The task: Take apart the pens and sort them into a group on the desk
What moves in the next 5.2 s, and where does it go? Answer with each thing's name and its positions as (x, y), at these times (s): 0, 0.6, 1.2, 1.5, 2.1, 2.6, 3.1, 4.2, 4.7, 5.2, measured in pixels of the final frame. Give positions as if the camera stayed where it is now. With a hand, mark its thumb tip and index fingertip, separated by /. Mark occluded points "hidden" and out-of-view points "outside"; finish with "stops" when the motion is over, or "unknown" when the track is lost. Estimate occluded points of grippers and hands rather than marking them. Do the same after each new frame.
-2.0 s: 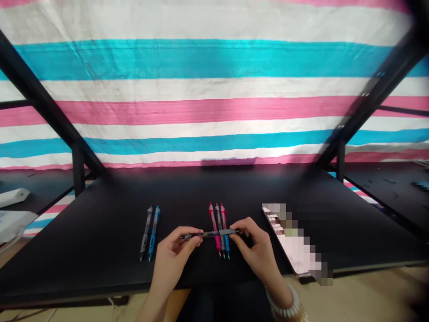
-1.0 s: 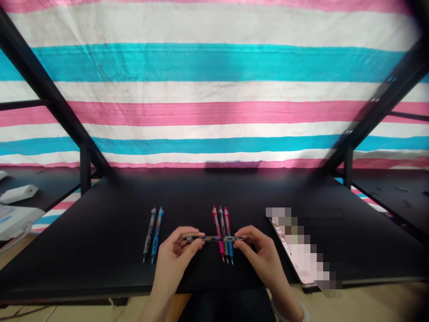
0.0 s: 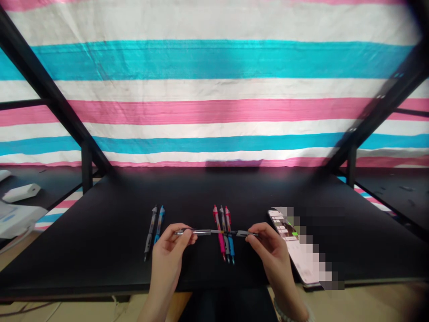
clear pen with gray grip: (217, 233) (215, 240) (211, 237) (210, 237) (212, 223) (188, 245) (183, 243) (167, 229) (169, 224) (169, 224)
left hand: (190, 230)/(188, 229) (203, 237)/(200, 238) (199, 234)/(195, 233) (197, 234)/(193, 232) (196, 211)/(196, 205) (184, 220)/(178, 211) (178, 215)/(172, 206) (175, 207)/(171, 201) (201, 230)/(211, 221) (214, 234)/(219, 235)
right hand: (248, 234)/(249, 233) (239, 237)/(237, 251) (235, 239)/(233, 236) (234, 240)/(232, 244) (243, 234)/(235, 247) (242, 236)/(235, 236) (241, 236)/(236, 235) (241, 235)/(236, 238) (242, 234)/(236, 238) (242, 231)/(237, 237)

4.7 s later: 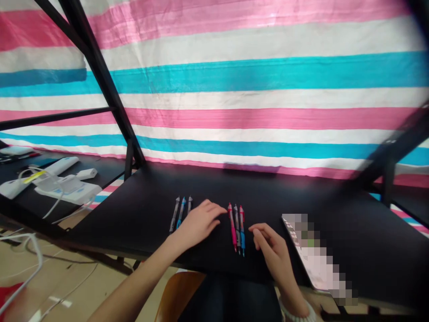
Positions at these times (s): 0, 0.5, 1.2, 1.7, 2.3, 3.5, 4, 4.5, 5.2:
left hand: (217, 220)/(226, 214) (228, 227)/(232, 228) (233, 222)/(235, 228) (223, 218)/(220, 214) (219, 221)/(215, 221) (219, 225)/(212, 223) (218, 220)/(212, 219) stops
right hand: (254, 228)/(249, 232) (255, 226)/(249, 232) (252, 229)/(245, 232) (252, 229)/(247, 231) (250, 234)/(245, 234) (254, 229)/(250, 239) (251, 230)/(249, 224) (251, 231)/(250, 229) (256, 227)/(254, 240)

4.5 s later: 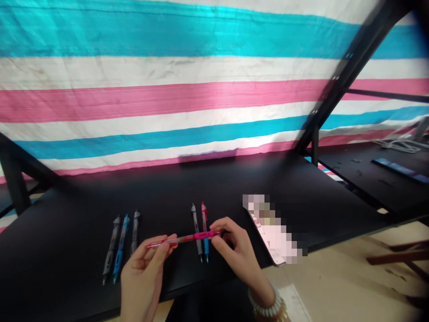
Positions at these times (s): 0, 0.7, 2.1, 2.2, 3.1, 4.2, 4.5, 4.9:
left hand: (167, 239)/(164, 239) (167, 243)/(164, 242) (146, 243)/(149, 241) (147, 244)/(150, 243) (160, 243)/(160, 240) (160, 241)/(160, 237) (164, 242)/(164, 237) (161, 238)/(161, 227)
right hand: (211, 237)/(209, 235) (214, 232)/(215, 246) (227, 229)/(228, 229) (228, 229)/(228, 230) (210, 239)/(209, 238) (207, 241)/(209, 252) (211, 238)/(217, 261) (206, 243)/(212, 260)

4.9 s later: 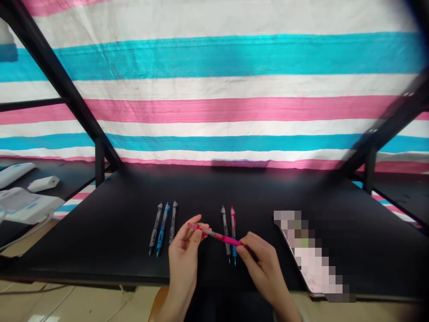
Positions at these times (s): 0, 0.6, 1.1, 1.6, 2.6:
pink pen with pink grip: (217, 236) (205, 237) (202, 237) (180, 225) (188, 207)
left hand: (201, 226)/(198, 217) (195, 215)/(187, 202) (194, 214)/(188, 204) (175, 203)/(170, 193) (199, 223)/(195, 213)
right hand: (237, 243)/(242, 260) (244, 238)/(235, 241) (241, 239)/(233, 243) (241, 240)/(234, 245) (340, 258)/(324, 260)

